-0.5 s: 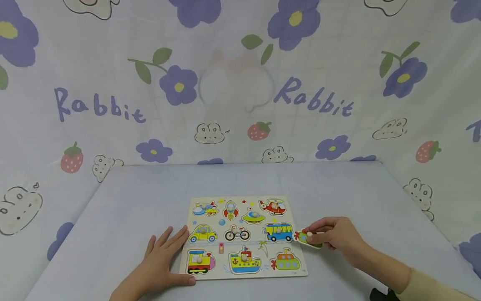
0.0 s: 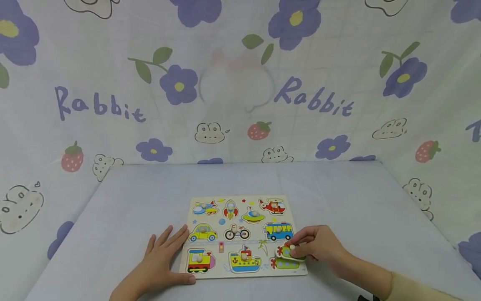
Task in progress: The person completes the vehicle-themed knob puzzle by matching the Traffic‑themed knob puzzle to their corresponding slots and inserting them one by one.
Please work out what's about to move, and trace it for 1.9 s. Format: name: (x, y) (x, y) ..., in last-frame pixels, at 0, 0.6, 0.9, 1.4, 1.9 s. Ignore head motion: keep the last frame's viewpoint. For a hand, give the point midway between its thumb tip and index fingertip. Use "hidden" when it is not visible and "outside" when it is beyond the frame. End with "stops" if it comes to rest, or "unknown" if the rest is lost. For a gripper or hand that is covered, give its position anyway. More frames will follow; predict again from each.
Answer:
green submarine puzzle piece: (291, 252) (287, 262) stops
right hand: (289, 237) (283, 247) stops

